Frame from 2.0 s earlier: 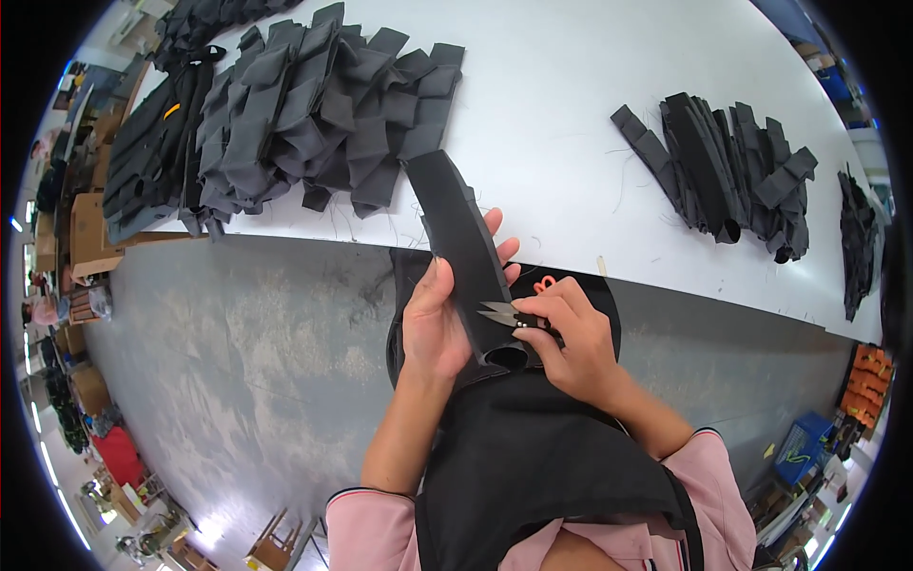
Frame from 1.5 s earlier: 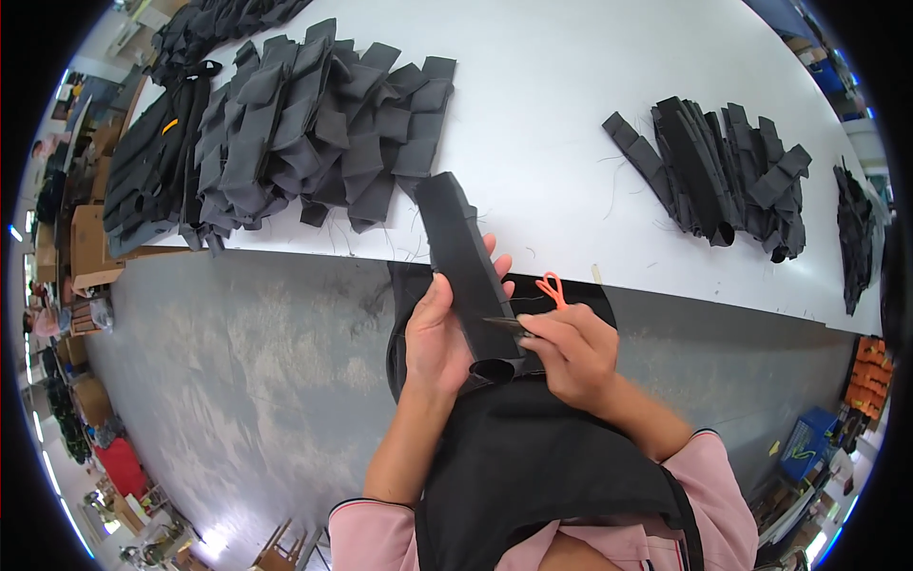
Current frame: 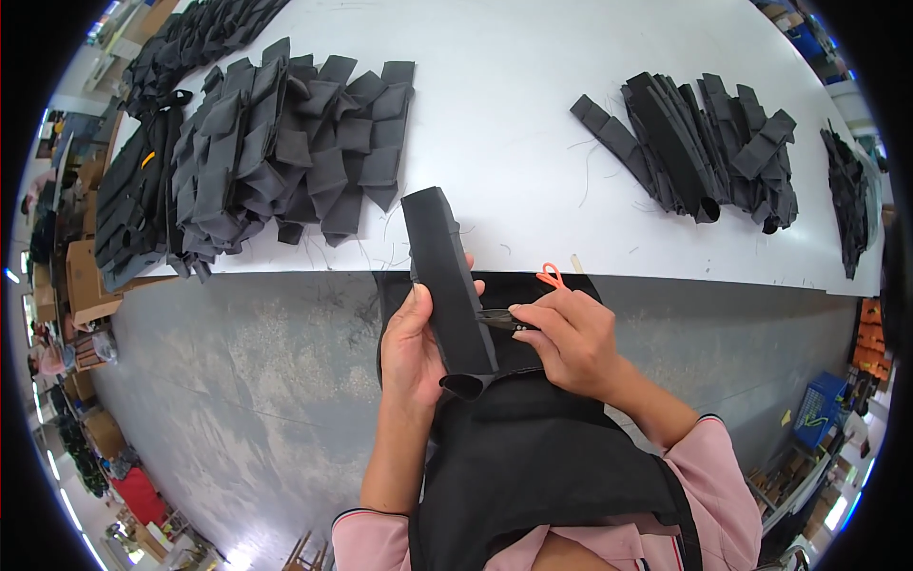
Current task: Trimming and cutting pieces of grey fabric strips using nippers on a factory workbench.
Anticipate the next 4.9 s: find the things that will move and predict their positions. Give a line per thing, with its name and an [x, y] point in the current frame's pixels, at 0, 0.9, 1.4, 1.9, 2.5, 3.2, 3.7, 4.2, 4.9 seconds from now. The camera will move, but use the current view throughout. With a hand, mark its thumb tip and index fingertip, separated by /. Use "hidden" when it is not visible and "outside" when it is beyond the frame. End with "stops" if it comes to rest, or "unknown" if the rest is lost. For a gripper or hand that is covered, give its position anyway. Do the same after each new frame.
grey fabric strip with loops: [447, 290] [455, 298] [443, 302] [448, 304] [445, 308] [451, 301] [461, 307] stops
black thread nippers with orange loop: [514, 321] [524, 334] [522, 343] [484, 348] [482, 351] [500, 344] [517, 275] [521, 283] [521, 286]
left hand: [415, 283]/[449, 258] [426, 288]/[457, 269] [415, 289]/[449, 278] [444, 298]/[459, 304] [450, 307]/[453, 315] [430, 301]/[457, 282] [443, 308]/[460, 285] [440, 309]/[459, 287] [448, 312]/[463, 286]
right hand: [524, 331]/[521, 312] [529, 340]/[525, 323] [519, 355]/[520, 334] [482, 356]/[483, 335] [483, 367]/[475, 345] [503, 347]/[501, 329] [519, 285]/[520, 264] [522, 293]/[523, 274] [522, 294]/[521, 276]

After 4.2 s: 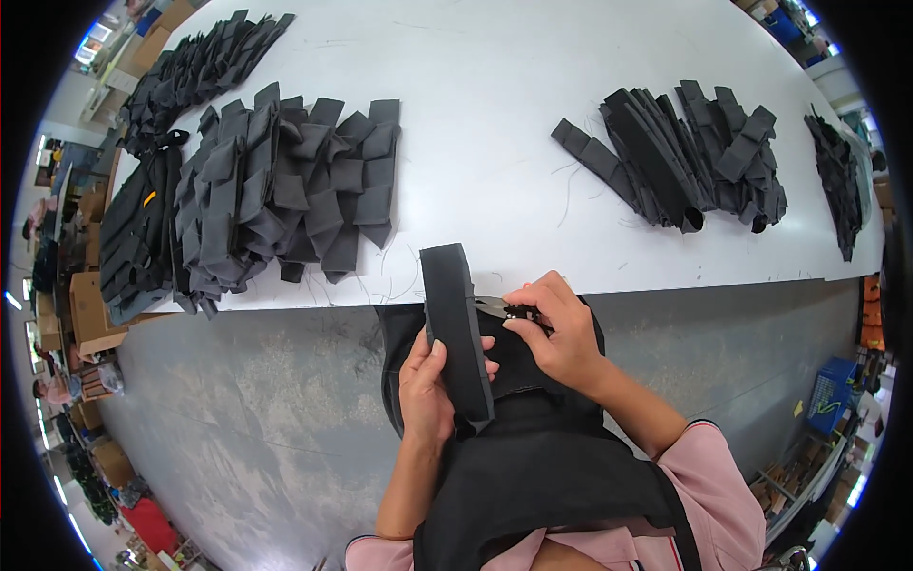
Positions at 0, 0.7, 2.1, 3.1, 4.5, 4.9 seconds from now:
grey fabric strip with loops: [456, 337] [461, 337] [480, 356] [468, 369] [432, 328] [427, 323]
black thread nippers with orange loop: [512, 310] [512, 312] [497, 286] [525, 295] [539, 303] [532, 293]
left hand: [438, 339]/[455, 316] [446, 341]/[458, 314] [461, 311]/[465, 274] [455, 330]/[479, 296] [469, 336]/[458, 287] [463, 331]/[453, 284]
right hand: [514, 318]/[513, 300] [514, 320]/[511, 303] [495, 296]/[492, 270] [532, 298]/[527, 275] [538, 313]/[538, 292] [532, 304]/[530, 285]

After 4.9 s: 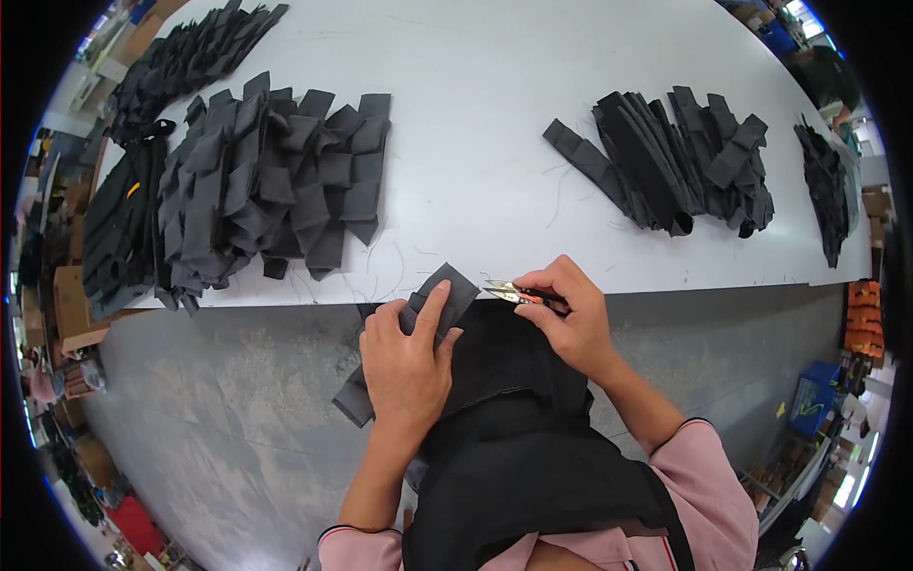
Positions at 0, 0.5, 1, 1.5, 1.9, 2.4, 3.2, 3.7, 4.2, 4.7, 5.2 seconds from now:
grey fabric strip with loops: [415, 323] [425, 319] [453, 335] [448, 336] [448, 337] [446, 339] [454, 341] [457, 341] [457, 339] [454, 344] [448, 345]
black thread nippers with orange loop: [522, 294] [519, 285] [475, 260] [486, 314] [487, 319] [489, 319] [478, 320] [479, 320] [500, 324] [490, 351] [503, 334]
left hand: [451, 332]/[442, 284] [464, 327]/[453, 277] [463, 327]/[466, 314] [461, 325]/[460, 321] [460, 326]/[457, 322] [463, 335]/[455, 327] [473, 334]/[468, 323] [477, 338]/[472, 327] [471, 332]/[467, 325] [445, 336]/[459, 335] [432, 322]/[458, 330]
right hand: [521, 304]/[520, 285] [505, 298]/[502, 282] [459, 275]/[459, 269] [494, 322]/[492, 302] [498, 325]/[496, 307] [497, 327]/[495, 311] [492, 325]/[483, 308] [489, 329]/[480, 310] [480, 330]/[483, 308] [476, 353]/[471, 337] [502, 344]/[502, 317]

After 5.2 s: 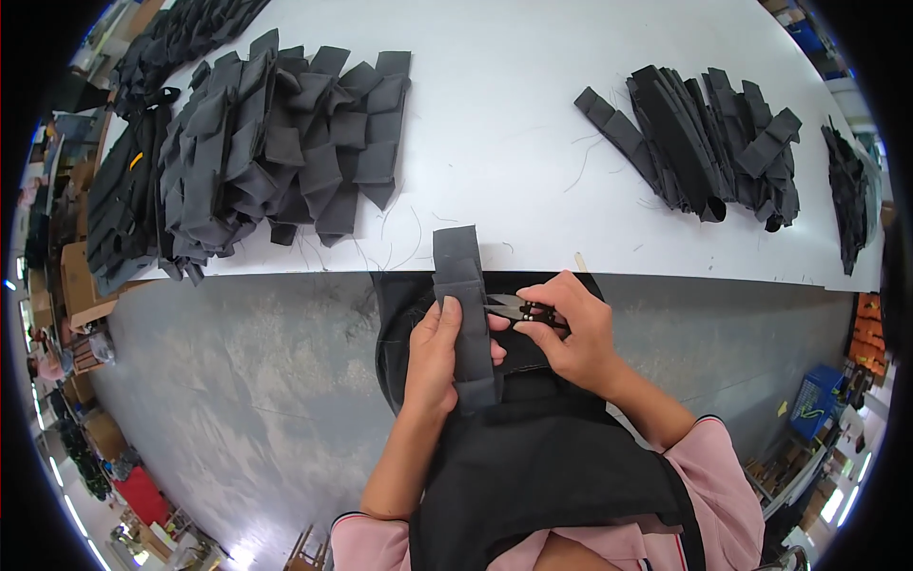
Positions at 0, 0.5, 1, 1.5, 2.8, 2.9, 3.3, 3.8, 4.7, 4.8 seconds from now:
grey fabric strip with loops: [466, 320] [472, 318] [477, 323] [479, 325] [475, 318] [479, 317] [462, 300] [467, 302] stops
black thread nippers with orange loop: [526, 311] [511, 295] [522, 300] [525, 304] [507, 314] [516, 313] [531, 314] [520, 310] stops
left hand: [450, 295]/[478, 304] [460, 299]/[483, 305] [457, 301]/[491, 314] [459, 304]/[493, 314] [458, 297]/[488, 303] [465, 304]/[487, 301] [466, 303]/[472, 284] [468, 300]/[476, 283] [475, 313]/[475, 290] [476, 313]/[479, 292]
right hand: [524, 322]/[526, 293] [521, 307]/[518, 286] [516, 313]/[513, 290] [519, 319]/[515, 297] [488, 323]/[494, 319] [491, 316]/[498, 318] [525, 321]/[531, 305] [512, 321]/[513, 306] [516, 327]/[514, 304] [522, 323]/[525, 305]

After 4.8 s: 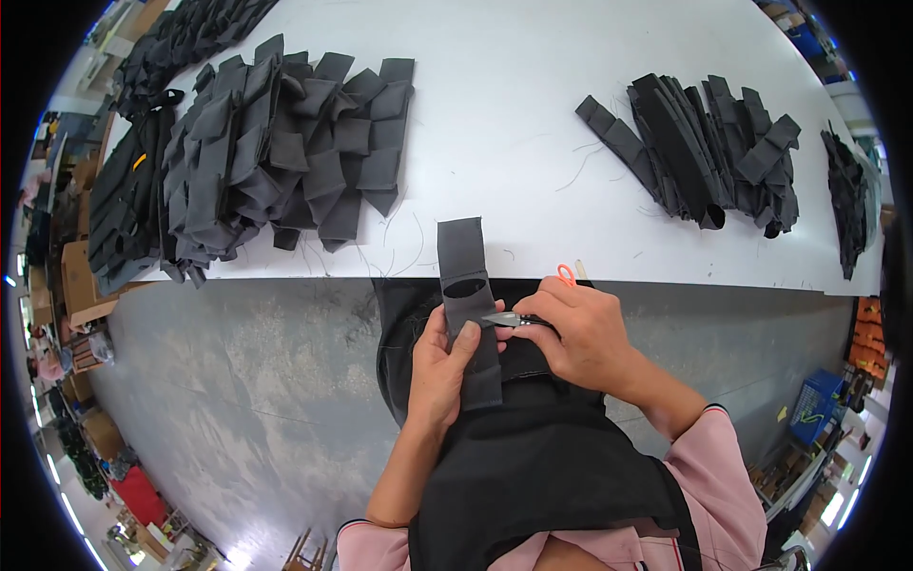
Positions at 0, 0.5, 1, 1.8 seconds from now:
grey fabric strip with loops: [469, 313] [473, 328] [482, 339] [468, 328]
black thread nippers with orange loop: [519, 320] [503, 330] [502, 342] [537, 308]
left hand: [477, 319]/[479, 298] [482, 340]/[484, 323] [489, 357]/[494, 340] [478, 344]/[468, 298]
right hand: [522, 329]/[525, 312] [511, 342]/[508, 318] [513, 350]/[504, 330] [536, 319]/[541, 294]

